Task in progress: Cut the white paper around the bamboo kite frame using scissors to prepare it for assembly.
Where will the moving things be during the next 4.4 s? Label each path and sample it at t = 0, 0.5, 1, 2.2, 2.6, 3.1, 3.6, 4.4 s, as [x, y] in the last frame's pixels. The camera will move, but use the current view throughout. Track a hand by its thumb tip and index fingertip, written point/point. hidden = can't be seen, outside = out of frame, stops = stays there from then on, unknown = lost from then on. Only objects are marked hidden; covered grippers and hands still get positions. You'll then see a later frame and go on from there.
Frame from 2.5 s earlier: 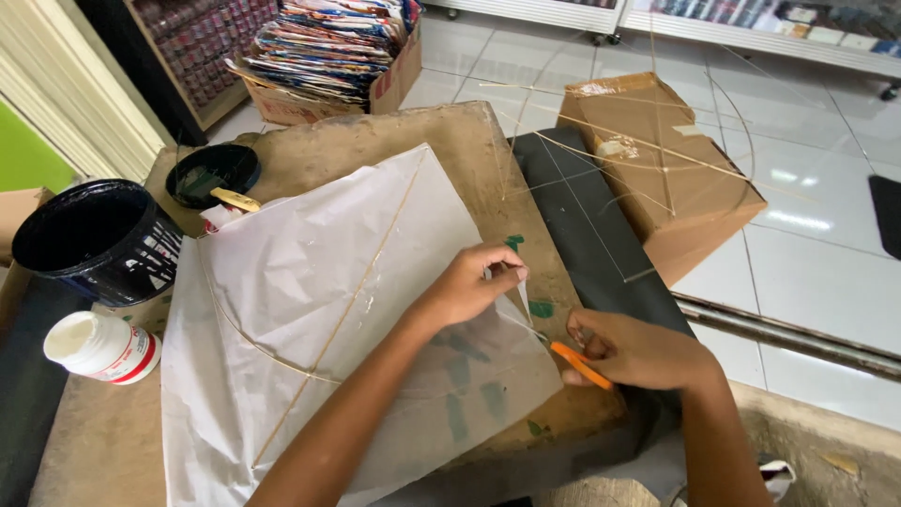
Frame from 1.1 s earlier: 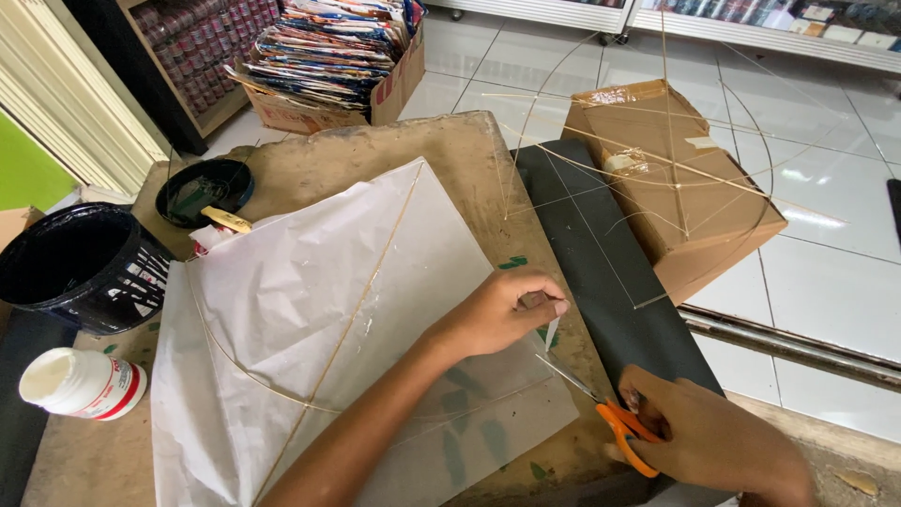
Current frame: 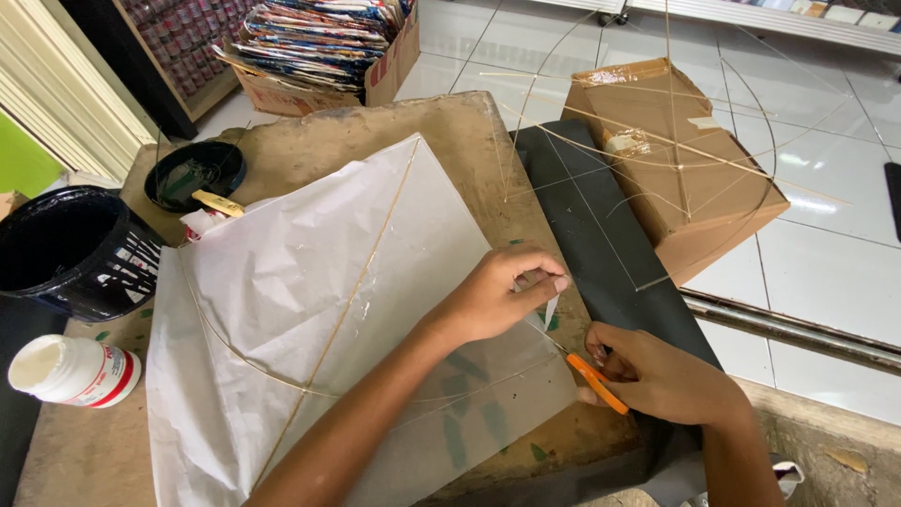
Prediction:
right hand: [571, 393]/[610, 375] [571, 392]/[607, 375] [574, 387]/[596, 380] [560, 386]/[586, 377] [563, 385]/[587, 378] [563, 383]/[587, 380] stops

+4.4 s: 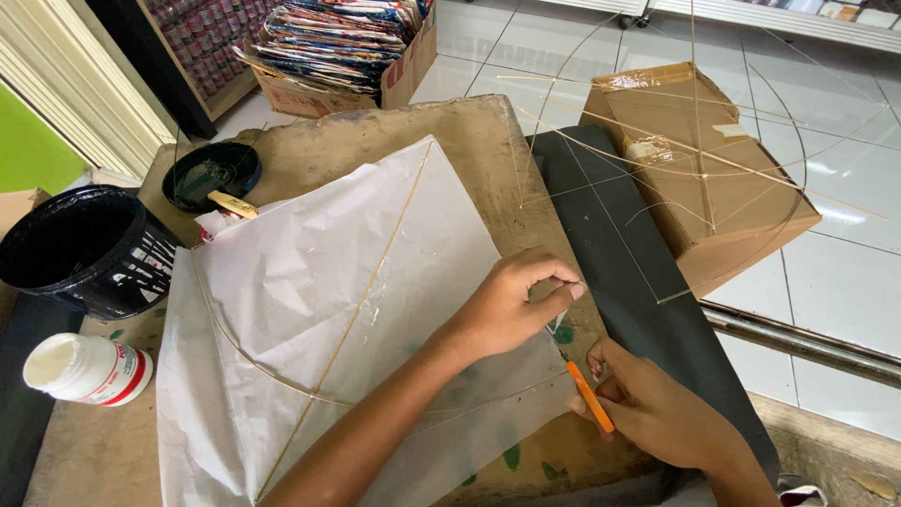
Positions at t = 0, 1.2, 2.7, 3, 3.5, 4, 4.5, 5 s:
orange-handled scissors: [580, 380] [646, 484] outside outside [574, 472] [566, 454] [561, 438] [564, 438]
white paper with bamboo kite frame: [351, 323] [356, 353] [333, 383] [327, 383] [330, 378] stops
left hand: [578, 290]/[582, 294] [550, 406]/[553, 361] [554, 406]/[558, 410] [540, 399]/[551, 416] [552, 398]/[568, 405] [548, 398]/[563, 404] [529, 377]/[536, 389] [539, 364]/[535, 384]
right hand: [569, 396]/[599, 394] [621, 479]/[648, 487] outside/[575, 485] outside/[584, 482] outside/[580, 450] [570, 495]/[580, 445] [568, 482]/[594, 451] [572, 482]/[598, 451]

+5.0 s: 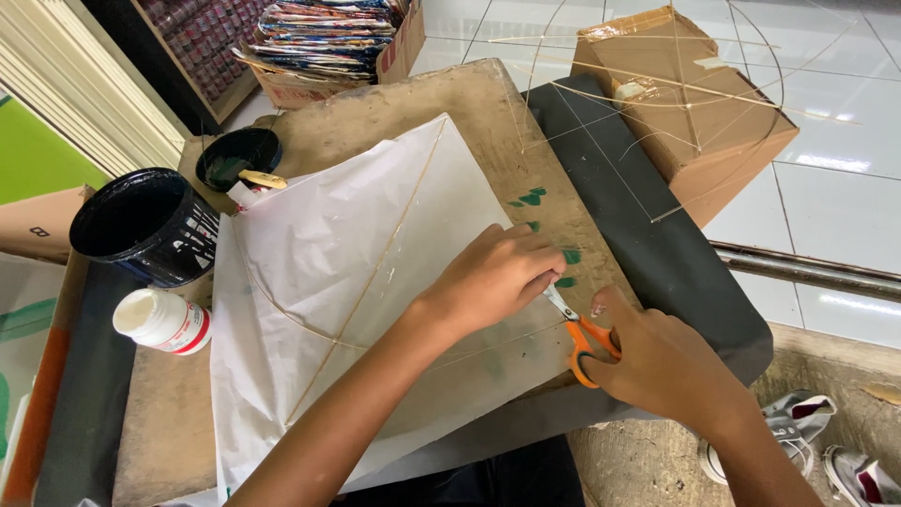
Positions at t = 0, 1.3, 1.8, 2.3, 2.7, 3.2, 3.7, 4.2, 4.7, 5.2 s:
left hand: [549, 264]/[547, 280] [566, 267]/[561, 281] [565, 269]/[566, 278] [561, 269]/[565, 278] [556, 263]/[560, 272] [556, 260]/[554, 270] [556, 258]/[559, 268] [555, 260]/[559, 266] [556, 257]/[560, 264] [552, 253]/[556, 259]
right hand: [587, 361]/[606, 335] [568, 345]/[583, 326] [574, 348]/[574, 320] [567, 341]/[567, 314] [581, 344]/[568, 314] [571, 345]/[574, 317] [567, 338]/[567, 314] [563, 332]/[563, 304] [570, 335]/[564, 307] [571, 334]/[567, 307]

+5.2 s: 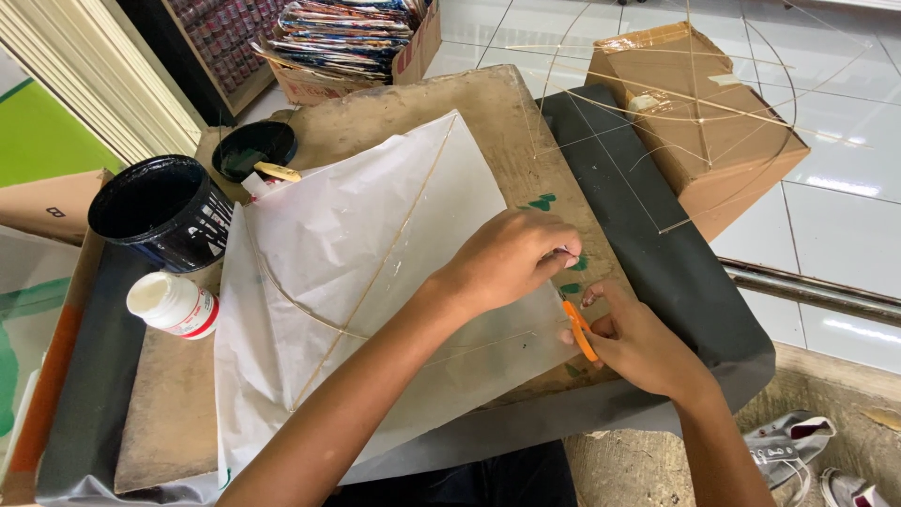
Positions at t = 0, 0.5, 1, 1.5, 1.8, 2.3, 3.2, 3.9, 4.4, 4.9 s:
orange-handled scissors: [576, 320] [564, 303] [574, 310] [579, 311] [580, 310] [578, 305] [578, 307] [581, 307] [575, 305] [574, 303]
left hand: [563, 257]/[567, 263] [555, 245]/[557, 247] [570, 239]/[570, 251] [572, 231]/[567, 241] stops
right hand: [577, 338]/[574, 311] [573, 326]/[566, 301] [580, 335]/[576, 309] [582, 334]/[578, 311] [573, 327]/[581, 308] [570, 320]/[577, 304] [581, 328]/[576, 306] [573, 327]/[582, 305] [566, 325]/[578, 307] [561, 322]/[576, 308]

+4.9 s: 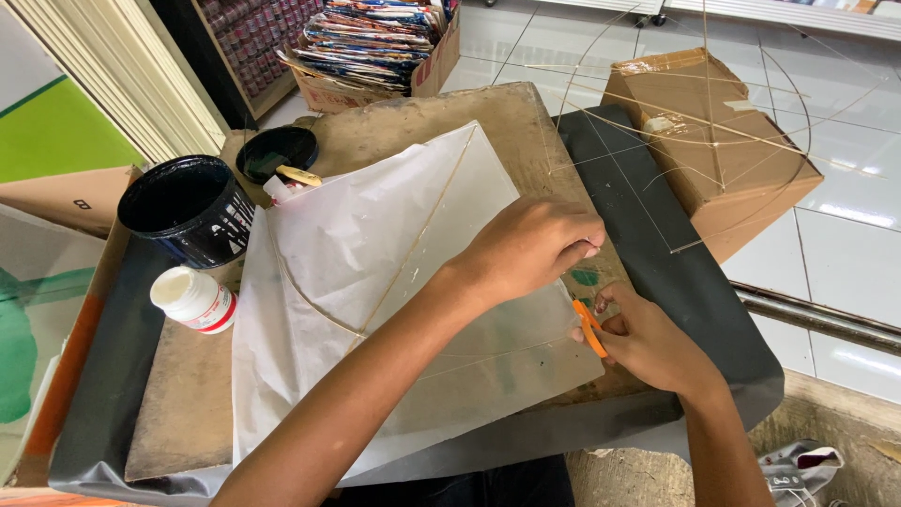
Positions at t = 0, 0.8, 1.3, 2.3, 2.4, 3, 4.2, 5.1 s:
orange-handled scissors: [584, 317] [586, 317] [580, 311] [579, 309] [580, 309] [572, 304] [572, 302] [562, 297]
right hand: [571, 335]/[586, 322] [584, 337]/[587, 320] [579, 330]/[582, 314] [580, 330]/[580, 313] [579, 329]/[580, 312] [566, 317]/[577, 306] [568, 315]/[573, 307] [552, 301]/[569, 297]

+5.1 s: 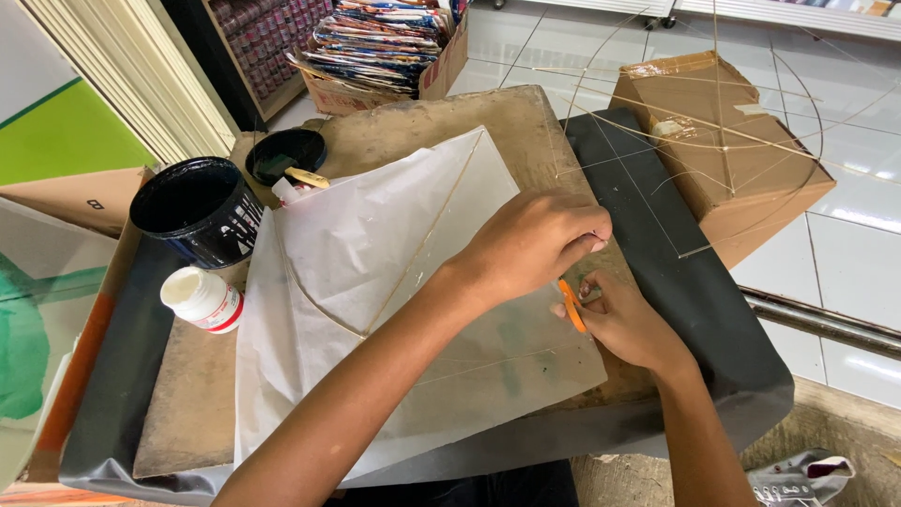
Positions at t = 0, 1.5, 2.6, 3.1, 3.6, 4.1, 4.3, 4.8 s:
orange-handled scissors: [569, 301] [564, 294] [560, 288] [563, 290] [555, 279] stops
white paper with bamboo kite frame: [403, 289] [399, 290] [397, 286] [399, 279] [399, 269] [399, 258] stops
left hand: [589, 238]/[594, 247] [588, 228]/[593, 238] [578, 222]/[583, 232] [566, 208]/[565, 210] [570, 197]/[578, 198] [566, 189]/[565, 192] [566, 186]/[565, 188] [568, 165]/[571, 173]
right hand: [558, 305]/[575, 301] [553, 296]/[570, 293] [550, 296]/[568, 291] [548, 296]/[565, 295] [549, 286]/[564, 285] [543, 289]/[571, 290] stops

